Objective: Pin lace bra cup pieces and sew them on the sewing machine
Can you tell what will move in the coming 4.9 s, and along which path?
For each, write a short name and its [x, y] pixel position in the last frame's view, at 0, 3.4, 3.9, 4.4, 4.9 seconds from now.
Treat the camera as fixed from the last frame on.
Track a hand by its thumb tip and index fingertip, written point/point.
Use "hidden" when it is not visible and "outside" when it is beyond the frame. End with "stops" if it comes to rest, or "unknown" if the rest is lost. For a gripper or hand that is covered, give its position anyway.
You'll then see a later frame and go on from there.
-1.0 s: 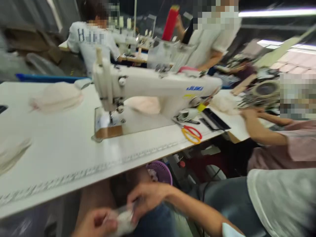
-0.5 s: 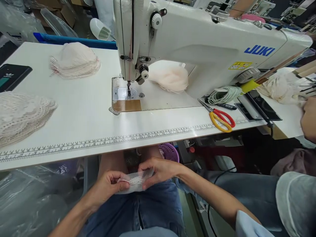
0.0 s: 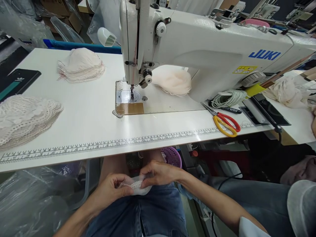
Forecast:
cream lace and mesh bra cup piece: [135, 186] [127, 177] [134, 197] [139, 196] [136, 195]
cream lace and mesh bra cup piece: [138, 186] [129, 178] [137, 198] [141, 196] [139, 195]
left hand: [137, 191]/[136, 189] [122, 175]/[126, 176] [139, 197]/[138, 199] [141, 197]/[137, 197] [134, 202]/[136, 195]

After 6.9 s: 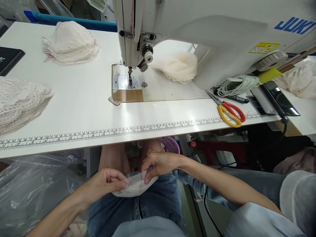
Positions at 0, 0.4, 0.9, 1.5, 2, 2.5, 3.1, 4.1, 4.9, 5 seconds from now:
cream lace and mesh bra cup piece: [134, 186] [133, 186] [135, 185] [134, 186] [124, 193] [53, 132] [86, 130] [98, 124] [107, 89] [119, 102]
cream lace and mesh bra cup piece: [137, 186] [136, 186] [139, 185] [139, 186] [135, 188] [137, 139] [148, 136] hidden hidden [168, 106]
left hand: [130, 183]/[130, 186] [133, 183]/[132, 187] [130, 194]/[136, 185] [131, 192]/[138, 181] [132, 183]/[128, 184] [68, 93]/[71, 112] [86, 100]/[95, 111] [106, 84]/[109, 106] [72, 87]/[90, 103] [88, 116]/[102, 122]
right hand: [145, 185]/[143, 183] [147, 189]/[142, 185] [147, 185]/[143, 183] [148, 185]/[144, 182] [134, 178]/[136, 181] [151, 121]/[153, 135] [154, 111]/[157, 123] [137, 98]/[137, 81] [121, 99]/[129, 108] [121, 139]/[130, 129]

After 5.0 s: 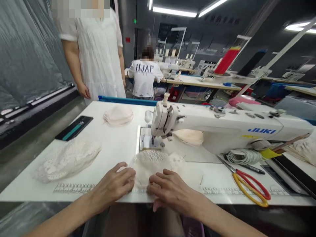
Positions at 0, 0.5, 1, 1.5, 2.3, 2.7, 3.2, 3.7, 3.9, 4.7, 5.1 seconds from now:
cream lace and mesh bra cup piece: [150, 168] [146, 172] [154, 170] [150, 167] [149, 169] [148, 169] [149, 169] [150, 169] [150, 168] [151, 171] [153, 180]
left hand: [131, 179]/[136, 183] [123, 193]/[134, 190] [128, 188]/[136, 190] [128, 184]/[135, 186] [124, 184]/[133, 189] [123, 185]/[134, 188] [122, 186]/[134, 189] [122, 187]/[134, 190] [121, 189]/[135, 189] [122, 187]/[139, 179] [120, 189]/[140, 181]
right hand: [149, 204]/[156, 194] [145, 217]/[146, 197] [177, 173]/[180, 167] [142, 177]/[147, 180] [141, 175]/[140, 181] [139, 177]/[139, 180] [140, 176]/[140, 180] [141, 177]/[140, 181] [142, 176]/[142, 181] [141, 182]/[142, 185] outside

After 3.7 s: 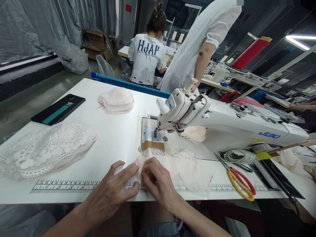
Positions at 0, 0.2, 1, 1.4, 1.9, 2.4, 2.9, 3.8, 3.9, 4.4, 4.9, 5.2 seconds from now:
cream lace and mesh bra cup piece: [155, 165] [155, 163] [157, 166] [157, 175] [156, 171] [156, 166] [157, 173] [174, 160] [177, 156] [163, 144] [163, 141] [163, 141]
cream lace and mesh bra cup piece: [194, 171] [194, 171] [194, 171] [194, 171] [194, 171] [194, 171] [194, 171] [213, 162] [221, 163] [215, 158] stops
left hand: [123, 183]/[136, 185] [121, 184]/[137, 185] [122, 182]/[142, 174] [120, 185]/[143, 176] [124, 183]/[146, 176] [125, 184]/[145, 175] [121, 184]/[146, 177] [138, 156]/[157, 160] [144, 151]/[161, 155] [155, 140]/[162, 142] [154, 137]/[158, 139] [157, 141]/[162, 141]
right hand: [145, 173]/[144, 177] [147, 172]/[147, 177] [146, 178]/[146, 182] outside [162, 180]/[162, 187] [150, 178]/[149, 182] [172, 197]/[173, 207] [201, 160]/[200, 155] [198, 155]/[194, 153] [163, 147]/[165, 142] unknown

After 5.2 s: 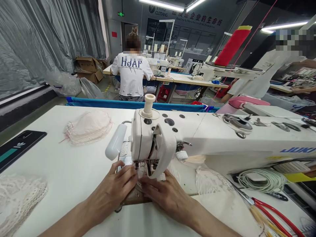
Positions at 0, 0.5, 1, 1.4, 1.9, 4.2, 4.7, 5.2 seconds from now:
cream lace and mesh bra cup piece: [141, 179] [140, 182] [140, 182] [139, 183] [139, 182] hidden hidden outside
cream lace and mesh bra cup piece: [222, 199] [222, 199] [222, 199] [222, 199] [222, 199] [222, 199] [196, 203] outside
left hand: [133, 181]/[141, 178] [133, 181]/[139, 181] [136, 186]/[145, 177] [134, 177]/[143, 171] [132, 182]/[142, 176] unknown
right hand: [144, 194]/[144, 190] [143, 194]/[147, 197] [139, 216]/[144, 187] [137, 210]/[139, 175] [137, 217]/[140, 184] outside [213, 196]/[206, 190] outside

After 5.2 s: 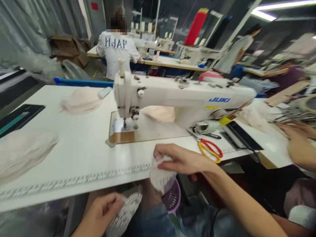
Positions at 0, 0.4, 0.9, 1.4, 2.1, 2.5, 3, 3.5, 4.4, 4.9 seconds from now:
cream lace and mesh bra cup piece: [126, 211] [117, 229] [114, 233] outside outside outside outside outside outside outside
cream lace and mesh bra cup piece: [162, 174] [127, 222] [124, 225] [120, 232] [120, 235] outside outside outside outside outside
left hand: [127, 200]/[125, 212] [118, 209]/[128, 212] [118, 228]/[125, 222] [111, 231]/[118, 230] outside outside outside outside outside outside
right hand: [159, 167]/[157, 163] [117, 216]/[120, 214] [116, 218]/[121, 216] outside/[128, 224] outside outside outside outside outside outside

